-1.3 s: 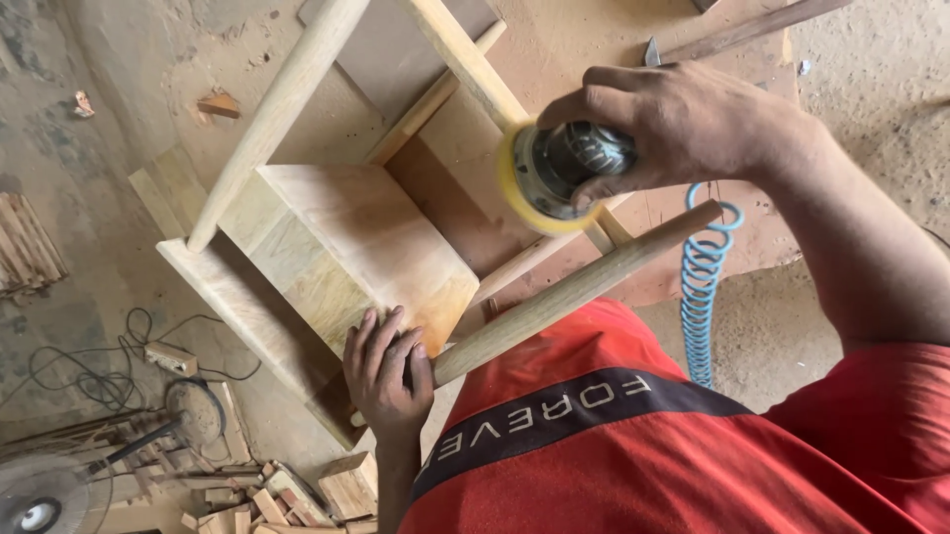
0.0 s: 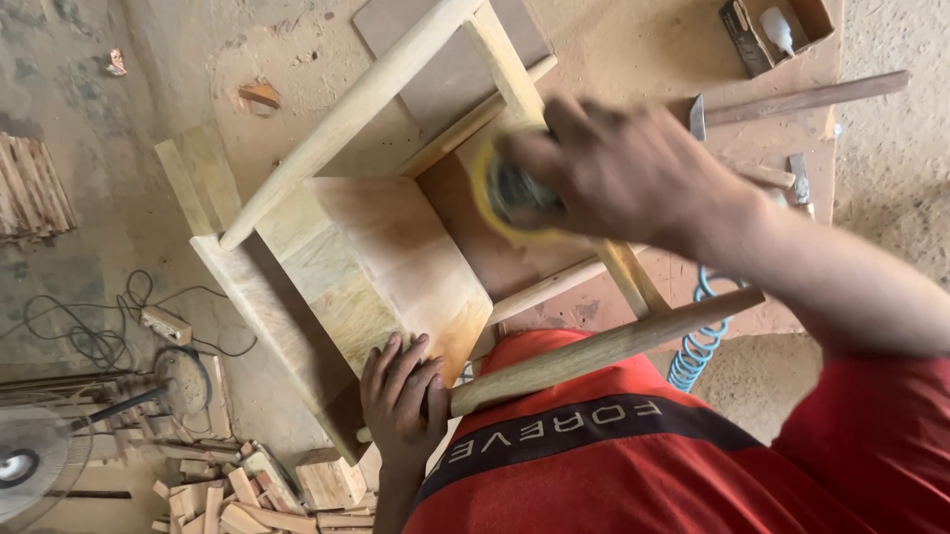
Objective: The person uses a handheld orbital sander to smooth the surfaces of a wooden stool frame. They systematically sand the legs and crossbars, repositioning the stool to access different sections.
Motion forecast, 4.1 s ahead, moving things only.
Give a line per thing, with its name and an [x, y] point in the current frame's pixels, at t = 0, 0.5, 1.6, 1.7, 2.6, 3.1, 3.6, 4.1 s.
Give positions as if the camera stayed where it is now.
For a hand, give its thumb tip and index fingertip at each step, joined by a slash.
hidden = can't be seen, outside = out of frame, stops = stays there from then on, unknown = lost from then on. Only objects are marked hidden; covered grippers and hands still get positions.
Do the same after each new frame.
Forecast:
orbital sander with yellow pad: [522, 184] [555, 187] [583, 199] [556, 160] [577, 214] [490, 88] [566, 215] [536, 75]
right hand: [518, 208]/[513, 141] [552, 205]/[553, 141] [586, 224]/[598, 149] [553, 182]/[567, 100] [580, 235]/[588, 176] [492, 96]/[503, 16] [577, 235]/[577, 164] [530, 83]/[534, 22]

